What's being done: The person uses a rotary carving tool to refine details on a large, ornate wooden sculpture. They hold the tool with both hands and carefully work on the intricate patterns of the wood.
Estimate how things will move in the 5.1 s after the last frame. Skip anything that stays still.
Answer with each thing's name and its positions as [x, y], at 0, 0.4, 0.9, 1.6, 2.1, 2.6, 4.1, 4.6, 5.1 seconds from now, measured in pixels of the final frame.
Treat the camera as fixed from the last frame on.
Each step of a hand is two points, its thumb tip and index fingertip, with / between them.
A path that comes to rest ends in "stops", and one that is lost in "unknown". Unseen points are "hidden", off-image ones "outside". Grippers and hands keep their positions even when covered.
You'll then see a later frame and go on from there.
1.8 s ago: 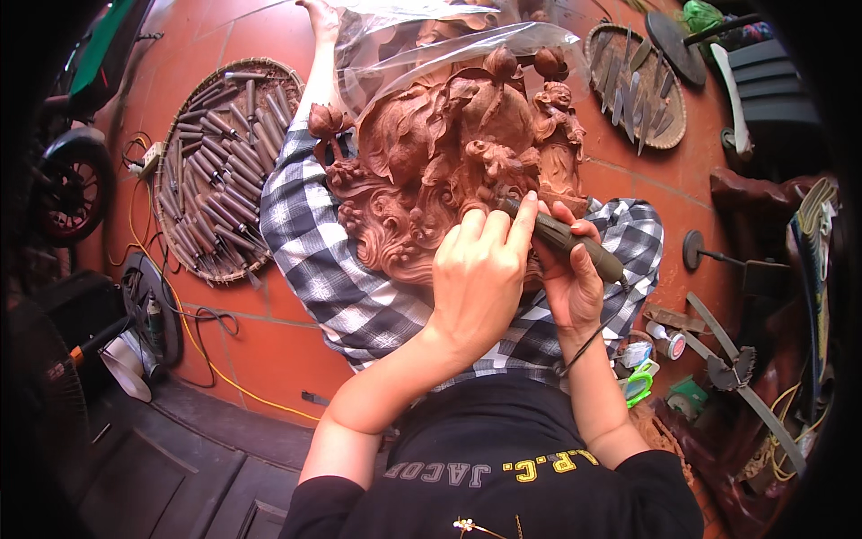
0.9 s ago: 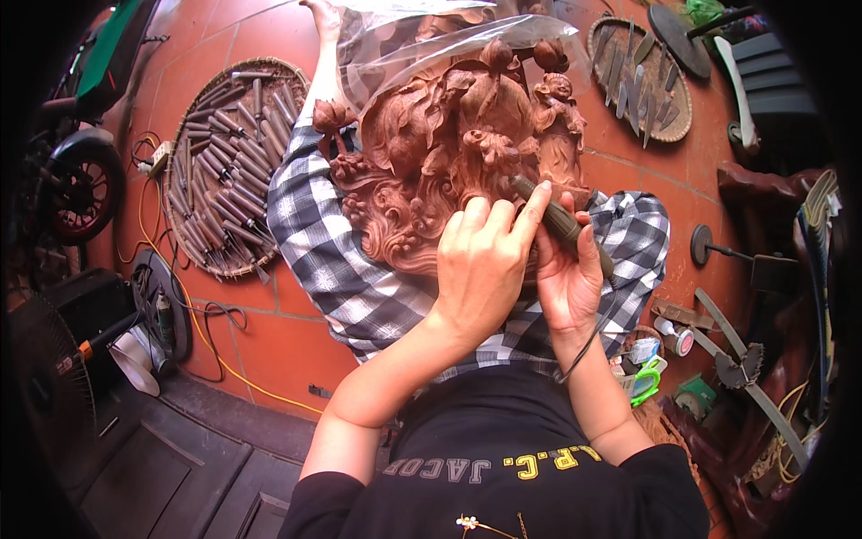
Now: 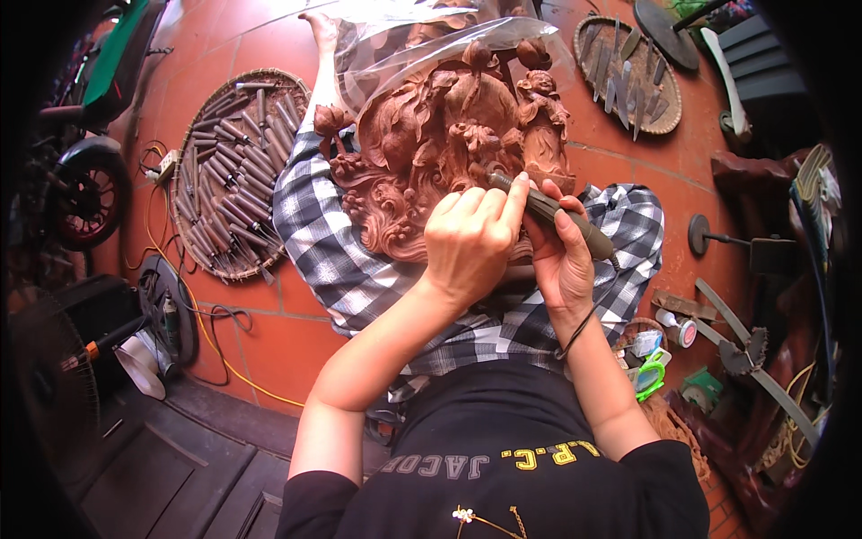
dark olive rotary carving tool: [555, 216] [550, 208] [551, 213] [580, 243] [577, 268] [517, 251] [556, 289] [389, 254] [411, 241]
left hand: [509, 211]/[526, 173] [509, 207]/[517, 167] [506, 206]/[517, 172] [532, 225]/[540, 191] [527, 226]/[536, 226] [481, 204]/[523, 204] [493, 245]/[496, 216] [443, 204]/[425, 179] [446, 188]/[425, 152]
right hand: [561, 220]/[564, 200] [556, 212]/[559, 194] [553, 214]/[557, 196] [562, 256]/[573, 218] [542, 238]/[544, 213] [509, 224]/[491, 198] [514, 257]/[512, 227] [356, 285]/[351, 272] [375, 269]/[375, 262]

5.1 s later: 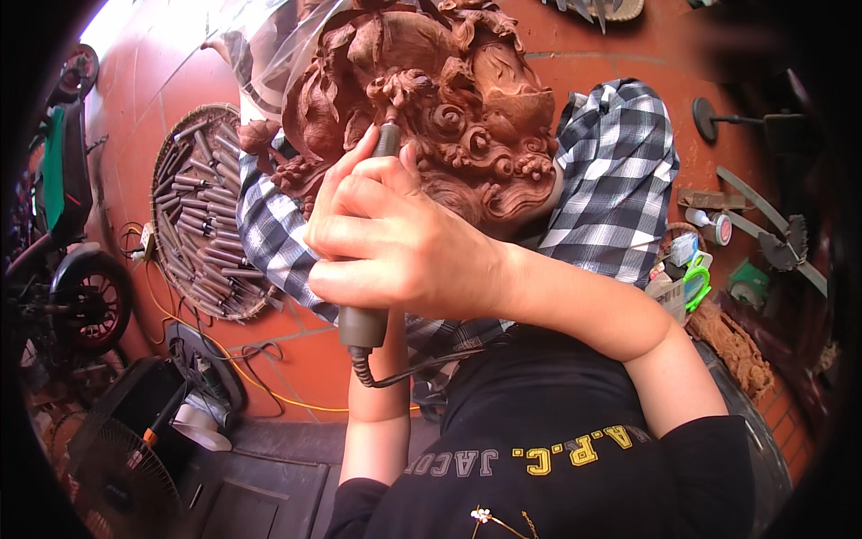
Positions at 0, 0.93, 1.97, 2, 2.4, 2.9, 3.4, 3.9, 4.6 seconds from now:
dark olive rotary carving tool: [373, 237] [503, 253] [483, 243] [483, 243] [492, 236] [519, 232] [516, 215] [531, 212] [539, 175]
left hand: [396, 157]/[356, 128] [460, 176]/[458, 143] [434, 196]/[416, 154] [435, 196]/[415, 154] [442, 191]/[422, 149] [451, 190]/[446, 142] [439, 158]/[439, 121] [466, 162]/[455, 130] [461, 165]/[459, 113]
right hand: [342, 287]/[337, 283] [481, 273]/[493, 229] [478, 242]/[461, 194] [479, 239]/[461, 193] [487, 238]/[468, 194] [519, 219]/[504, 175] [521, 208]/[507, 159] [532, 209]/[514, 161] [527, 187]/[532, 134]

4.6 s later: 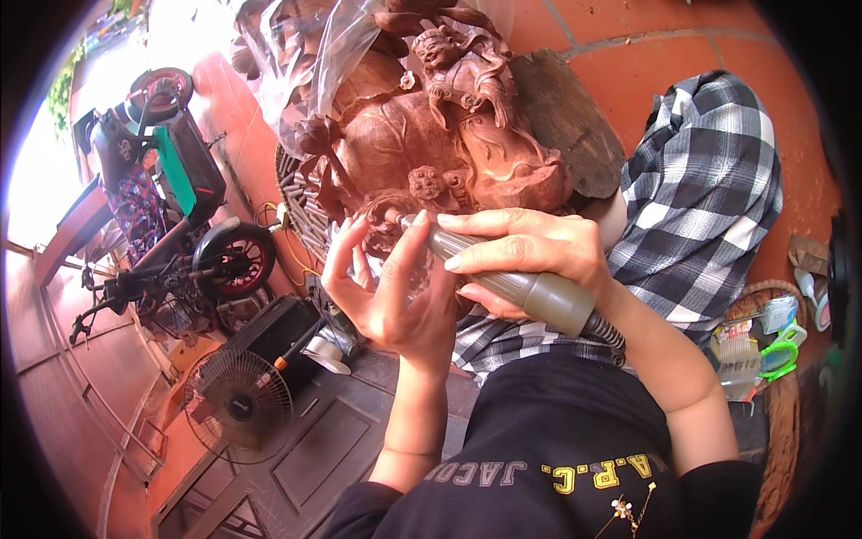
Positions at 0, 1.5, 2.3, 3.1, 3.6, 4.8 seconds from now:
dark olive rotary carving tool: [501, 274] [393, 333] [378, 348] [508, 394] [499, 358] [460, 315]
left hand: [442, 250]/[417, 218] [389, 252]/[366, 232] [399, 260]/[380, 266] [463, 330]/[440, 312] [446, 315]/[485, 313] [418, 245]/[406, 227]
right hand: [472, 295]/[458, 259] [358, 401]/[373, 387] [349, 413]/[345, 400] [452, 371]/[450, 358] [463, 289]/[436, 281] [439, 256]/[392, 248]

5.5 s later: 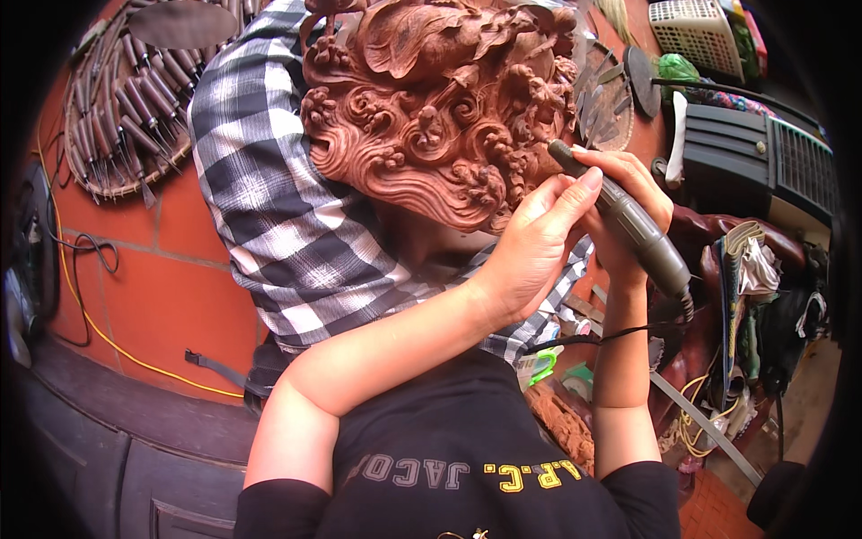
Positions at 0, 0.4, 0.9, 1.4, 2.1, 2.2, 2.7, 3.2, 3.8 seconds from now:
dark olive rotary carving tool: [624, 216] [646, 158] [635, 146] [643, 151] [629, 137] [630, 144] [630, 137] [636, 137] [560, 296]
left hand: [581, 172]/[607, 176] [619, 141]/[639, 155] [610, 138]/[627, 149] [603, 140]/[628, 153] [608, 152]/[614, 153] [607, 154]/[613, 153] [599, 136]/[615, 137] [605, 136]/[618, 138] [511, 200]/[550, 165]
right hand: [573, 185]/[584, 149] [591, 142]/[589, 116] [587, 137]/[578, 112] [588, 143]/[581, 118] [584, 136]/[575, 117] [583, 140]/[575, 118] [577, 133]/[568, 107] [582, 132]/[576, 106] [543, 233]/[571, 213]

